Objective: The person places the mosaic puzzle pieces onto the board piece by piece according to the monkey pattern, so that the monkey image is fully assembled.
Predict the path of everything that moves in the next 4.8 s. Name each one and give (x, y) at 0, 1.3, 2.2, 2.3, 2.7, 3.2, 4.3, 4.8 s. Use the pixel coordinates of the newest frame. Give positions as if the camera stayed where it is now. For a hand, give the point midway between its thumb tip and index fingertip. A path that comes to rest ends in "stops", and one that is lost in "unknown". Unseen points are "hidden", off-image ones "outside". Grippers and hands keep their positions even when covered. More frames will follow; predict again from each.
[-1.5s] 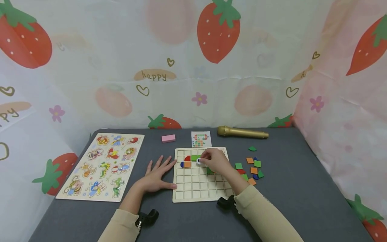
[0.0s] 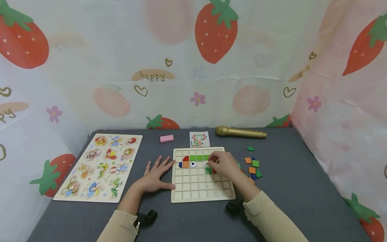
green square tile: (255, 163) hidden (255, 162) (256, 162) (251, 159) (234, 160) (198, 168) (195, 170)
right hand: (204, 160) (233, 161) (248, 159) (248, 160) (246, 157) (229, 155) (196, 163) (192, 164)

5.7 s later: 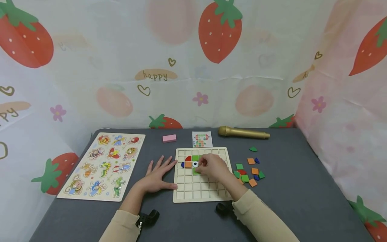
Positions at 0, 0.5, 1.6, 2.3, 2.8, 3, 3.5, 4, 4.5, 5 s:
red quarter-circle tile: (242, 172) hidden (242, 172) (240, 163) (224, 164) (218, 165) (206, 165) (190, 170) stops
right hand: (195, 165) (215, 162) (237, 169) (233, 162) (218, 158) (212, 162) (200, 162) (187, 166) stops

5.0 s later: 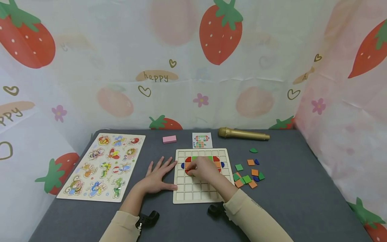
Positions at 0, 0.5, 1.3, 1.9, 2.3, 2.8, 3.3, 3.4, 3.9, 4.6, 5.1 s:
orange square tile: (251, 162) (251, 162) (251, 162) (251, 162) (250, 162) (234, 163) (210, 174) (206, 176) (196, 179) stops
right hand: (185, 169) (194, 164) (232, 159) (243, 160) (242, 160) (227, 162) (206, 170) (203, 172) (194, 174) (198, 172) (220, 168)

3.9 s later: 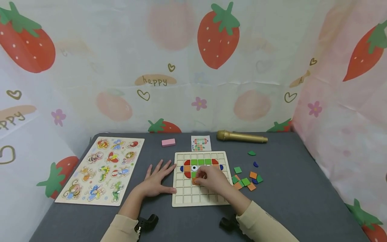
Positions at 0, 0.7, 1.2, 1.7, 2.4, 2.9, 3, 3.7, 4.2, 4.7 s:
orange square tile: (253, 175) (253, 175) (253, 175) (253, 174) (252, 173) (244, 170) (241, 171) (218, 174) (204, 180) (202, 182)
right hand: (193, 176) (197, 174) (219, 171) (243, 169) (247, 172) (237, 166) (235, 166) (214, 169) (201, 173) (199, 176)

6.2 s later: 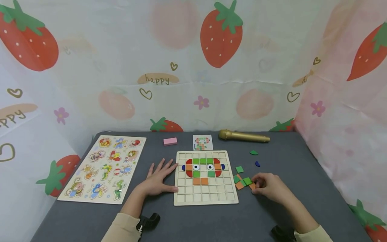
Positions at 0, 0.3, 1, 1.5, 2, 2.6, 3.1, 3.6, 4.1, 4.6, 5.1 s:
orange square tile: (253, 186) (253, 186) (250, 180) (239, 175) (220, 176) (206, 188) stops
right hand: (244, 182) (245, 183) (244, 177) (233, 174) (215, 174) (203, 182) (202, 181) (227, 179) (234, 182) (234, 183) (232, 180)

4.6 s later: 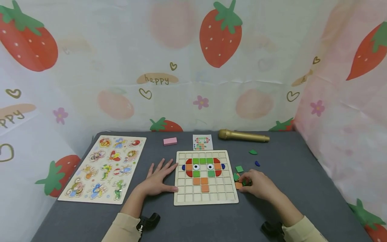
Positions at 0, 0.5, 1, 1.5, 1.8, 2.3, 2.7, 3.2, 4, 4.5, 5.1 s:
orange square tile: (239, 186) (238, 182) (218, 185) (204, 196) stops
green square tile: (245, 181) (245, 181) (245, 181) (245, 181) (245, 181) (245, 181) (245, 181) (245, 181) (245, 181) (245, 181) (249, 173)
right hand: (234, 183) (232, 179) (214, 179) (202, 188) (203, 189) (202, 191) (209, 190) (220, 186) (237, 173) (238, 171) (242, 171)

